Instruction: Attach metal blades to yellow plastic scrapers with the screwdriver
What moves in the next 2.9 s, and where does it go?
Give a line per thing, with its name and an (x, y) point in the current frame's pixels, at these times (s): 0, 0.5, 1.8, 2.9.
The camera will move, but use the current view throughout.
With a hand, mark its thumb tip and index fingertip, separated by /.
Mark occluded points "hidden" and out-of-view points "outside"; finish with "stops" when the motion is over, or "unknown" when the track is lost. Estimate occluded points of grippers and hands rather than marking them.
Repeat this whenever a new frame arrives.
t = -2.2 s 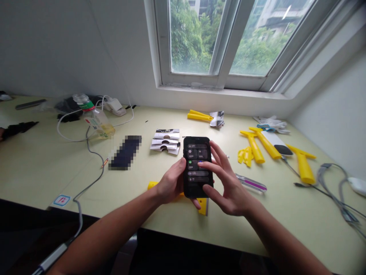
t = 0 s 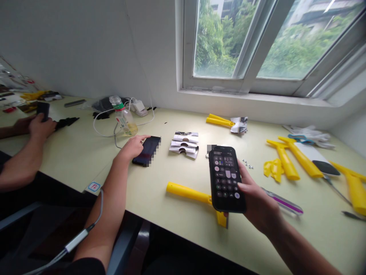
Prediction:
black smartphone: (227, 179) (226, 179) (228, 179) (244, 172)
left hand: (141, 145)/(150, 136) (139, 142)/(145, 139) (135, 144)/(143, 139) (135, 147)/(146, 141)
right hand: (238, 184)/(230, 157) (236, 182)/(229, 157) (235, 193)/(233, 156) (260, 170)/(240, 154)

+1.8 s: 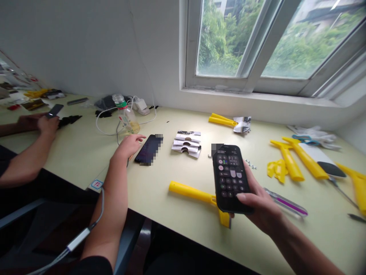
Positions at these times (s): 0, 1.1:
black smartphone: (232, 179) (248, 173)
right hand: (239, 194)/(236, 156) (265, 171)/(243, 154)

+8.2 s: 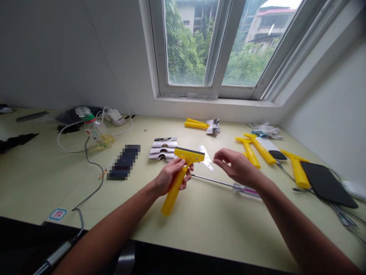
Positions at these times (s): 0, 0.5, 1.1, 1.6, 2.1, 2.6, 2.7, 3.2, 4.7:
yellow scraper with metal blade: (180, 176) (181, 183) (177, 168) (178, 168) (182, 164) (179, 165) (180, 164) stops
small metal screw: (214, 160) (189, 159) hidden hidden hidden hidden hidden hidden hidden
left hand: (185, 161)/(191, 166) (192, 166)/(195, 171) (189, 166)/(183, 159) (187, 167)/(184, 160) (185, 168)/(192, 160) (182, 168)/(191, 161) (182, 168)/(191, 161) (184, 169)/(193, 164) (184, 170)/(191, 166)
right hand: (214, 162)/(215, 164) (191, 161)/(191, 162) (201, 159)/(202, 159) (195, 159)/(196, 157) (191, 158)/(196, 153) (199, 153)/(198, 156) (198, 155)/(197, 157) (202, 162)/(196, 163) (198, 167)/(192, 165)

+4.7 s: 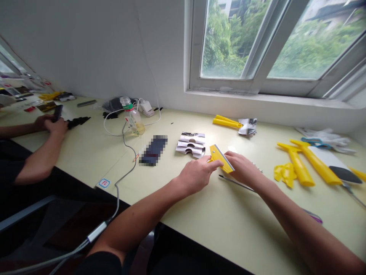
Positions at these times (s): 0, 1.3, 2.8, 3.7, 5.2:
yellow scraper with metal blade: (213, 163) (209, 159) (207, 162) (209, 176) (210, 181)
small metal screw: hidden hidden (228, 165) (225, 154) hidden
left hand: (215, 169)/(222, 166) (212, 164)/(220, 160) (210, 165)/(215, 161) (223, 160)/(220, 152) (225, 164)/(220, 156)
right hand: (228, 169)/(220, 165) (228, 160)/(224, 163) (233, 167)/(231, 168) (229, 156)/(226, 156) (222, 155)/(221, 149)

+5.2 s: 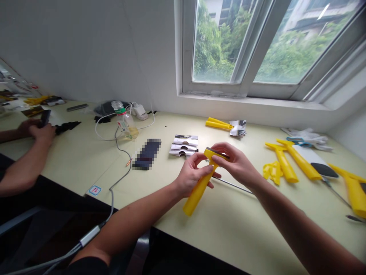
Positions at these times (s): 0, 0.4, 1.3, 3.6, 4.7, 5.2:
yellow scraper with metal blade: (202, 182) (197, 174) stops
screwdriver with clear purple handle: (250, 192) (250, 192) hidden (276, 151) (274, 144) (270, 146)
left hand: (214, 165)/(211, 157) (206, 157)/(202, 151) (207, 157)/(201, 152) stops
right hand: (212, 156)/(211, 150) (267, 205)/(261, 189) unknown

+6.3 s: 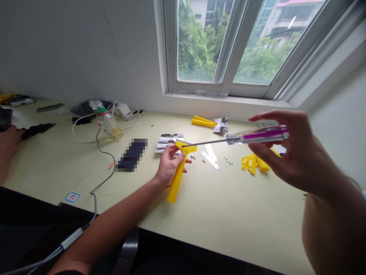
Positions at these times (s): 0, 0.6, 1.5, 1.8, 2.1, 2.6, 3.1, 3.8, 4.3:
yellow scraper with metal blade: (178, 170) (178, 171) (164, 153) (162, 154) (161, 153) (148, 135) (168, 142) (191, 152) (206, 167)
screwdriver with clear purple handle: (231, 140) (232, 141) (216, 191) stops
black and white cardboard sleeve: (172, 135) (172, 135) (172, 135) (172, 135) (172, 134) (179, 150) (170, 154) (168, 135) (197, 124)
left hand: (188, 153)/(181, 148) (188, 153)/(182, 148) (165, 140)/(161, 134) (161, 136)/(159, 135) (157, 132)/(157, 135) (136, 120)/(136, 118) (164, 130)/(157, 125) (188, 138)/(187, 135) (194, 144)/(188, 128)
right hand: (249, 147)/(258, 123) (252, 148)/(258, 126) (218, 178)/(214, 171) (176, 138)/(182, 134) (175, 139)/(179, 133) (204, 151)/(198, 150) (188, 157)/(189, 149) (197, 147)/(201, 141) (206, 137)/(211, 128)

